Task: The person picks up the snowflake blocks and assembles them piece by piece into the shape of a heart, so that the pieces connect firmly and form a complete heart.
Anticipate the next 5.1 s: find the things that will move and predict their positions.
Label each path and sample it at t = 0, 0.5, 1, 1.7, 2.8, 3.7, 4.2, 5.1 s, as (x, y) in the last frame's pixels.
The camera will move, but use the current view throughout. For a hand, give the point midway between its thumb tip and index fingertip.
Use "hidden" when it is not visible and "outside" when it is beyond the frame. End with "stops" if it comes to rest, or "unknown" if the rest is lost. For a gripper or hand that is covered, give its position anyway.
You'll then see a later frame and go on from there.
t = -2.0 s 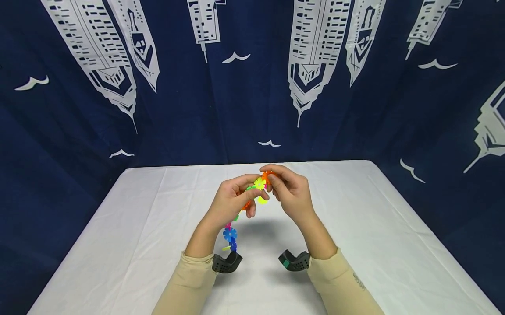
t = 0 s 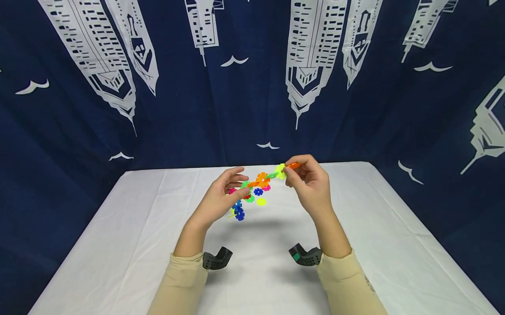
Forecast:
multicolored snowflake block chain: (251, 185) (254, 166) (248, 165) (256, 179) (270, 179) (258, 184) (260, 189) (257, 189)
left hand: (253, 180) (245, 184) (236, 173) (254, 186) (255, 173) (244, 169) (245, 173) (245, 173)
right hand: (291, 168) (306, 160) (293, 170) (267, 180) (266, 181) (267, 178) (254, 196) (258, 195)

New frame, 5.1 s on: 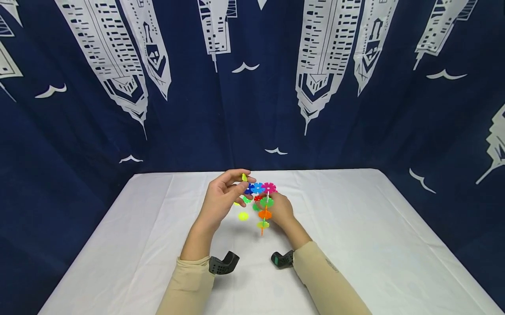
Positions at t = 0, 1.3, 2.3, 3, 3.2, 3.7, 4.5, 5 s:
multicolored snowflake block chain: (267, 195) (267, 208) (268, 212) (262, 210) (262, 208) stops
red snowflake block: (258, 199) (272, 178) (266, 184) (263, 181) (262, 179) stops
left hand: (255, 179) (270, 187) (273, 195) (267, 188) (266, 185) (264, 186) (263, 183) (261, 181)
right hand: (265, 200) (275, 175) (269, 181) (281, 172) (283, 178) (278, 201) (275, 212) (278, 203)

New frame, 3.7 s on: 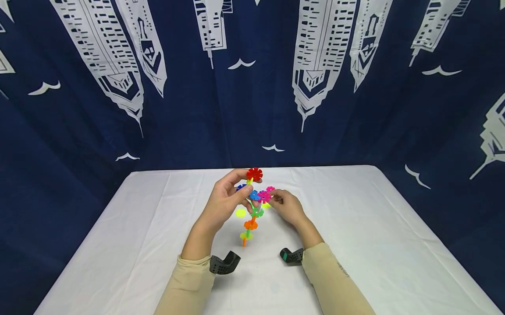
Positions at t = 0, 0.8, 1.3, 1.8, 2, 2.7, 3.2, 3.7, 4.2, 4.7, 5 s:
red snowflake block: (254, 175) (254, 174) (252, 172) (252, 170) (250, 168) (245, 166) (245, 165) (241, 167) (240, 169) (245, 169) (247, 168)
yellow snowflake block: (267, 206) (267, 206) (271, 203) (276, 176) (274, 176) (264, 192) (264, 185) (275, 178) (273, 211) stops
left hand: (260, 182) (260, 180) (258, 177) (259, 180) (259, 179) (254, 176) (254, 176) (252, 175) (249, 171) (252, 172) (254, 174)
right hand: (275, 197) (272, 209) (275, 200) (281, 173) (280, 172) (268, 186) (266, 185) (274, 180) (274, 207) (276, 205) (278, 178)

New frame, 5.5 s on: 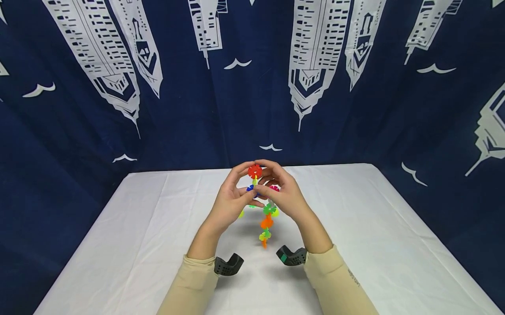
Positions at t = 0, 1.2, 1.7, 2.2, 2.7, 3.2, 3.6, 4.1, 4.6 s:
multicolored snowflake block chain: (271, 206) (281, 201) (280, 202) (280, 206) (279, 208) (280, 211) stops
red snowflake block: (255, 171) (266, 166) (263, 168) (261, 171) (258, 174) (256, 178) stops
yellow snowflake block: (241, 214) (241, 214) (239, 213) (242, 195) (242, 181) (245, 181) (248, 183) stops
left hand: (261, 177) (248, 206) (246, 212) (247, 197) (252, 182) (254, 183) stops
right hand: (261, 175) (270, 169) (267, 171) (265, 174) (262, 177) (261, 179) (264, 176) (262, 177) (259, 180)

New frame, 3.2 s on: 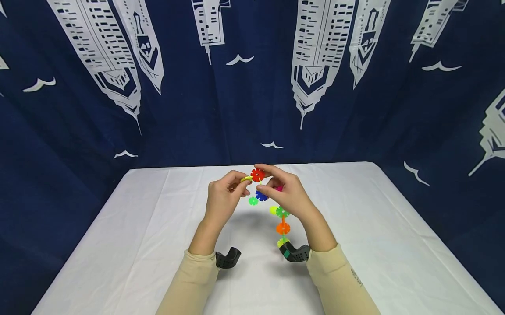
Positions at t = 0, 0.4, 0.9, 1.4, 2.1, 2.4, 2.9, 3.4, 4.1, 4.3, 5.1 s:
multicolored snowflake block chain: (282, 209) (282, 213) (282, 215) (280, 212) (289, 204) (292, 204) (295, 203) (295, 203) (297, 203) (295, 205) (291, 205)
red snowflake block: (257, 175) (258, 177) (258, 179) (258, 177) (274, 170) (276, 169) (279, 169) (279, 170) (283, 172) (281, 173) (277, 177)
yellow snowflake block: (274, 210) (274, 210) (274, 210) (274, 210) (274, 210) (274, 210) (275, 210) (272, 210) (259, 183) (255, 181) (252, 179)
yellow snowflake block: (247, 179) (251, 180) (253, 181) (254, 179) (266, 173) (270, 171) (274, 170) (274, 171) (275, 172) (272, 173) (266, 180)
left hand: (255, 181) (257, 181) (257, 182) (257, 182) (268, 191) (279, 204) (282, 209) (278, 210) (268, 184) (264, 182) (263, 180)
right hand: (262, 177) (266, 173) (264, 174) (260, 177) (273, 173) (277, 172) (279, 171) (279, 172) (281, 171) (279, 172) (275, 180)

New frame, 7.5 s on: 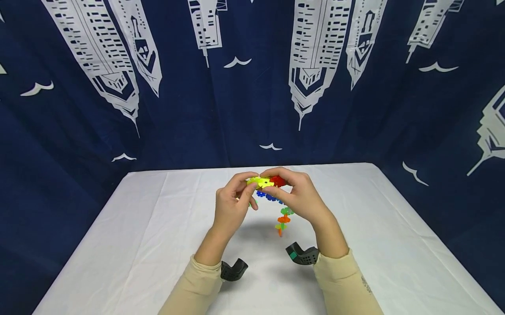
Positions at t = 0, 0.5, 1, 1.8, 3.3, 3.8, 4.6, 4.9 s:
multicolored snowflake block chain: (286, 207) (286, 201) (286, 201) (287, 203) (289, 207) (290, 207) (288, 194) (288, 194)
yellow snowflake block: (254, 181) (262, 175) (260, 177) (257, 180) (261, 179) (260, 182) (264, 184) (265, 185)
yellow snowflake block: (266, 183) (274, 175) (271, 177) (268, 179) (273, 180) (272, 182) (275, 183) (277, 185)
yellow snowflake block: hidden (233, 198) (233, 198) (228, 204) (246, 189) (248, 186) (253, 187) (254, 187)
left hand: (262, 180) (242, 181) (239, 192) (238, 201) (253, 184) (254, 181) (257, 185) (258, 185)
right hand: (268, 184) (277, 177) (275, 178) (270, 181) (273, 180) (272, 184) (270, 188) (271, 189)

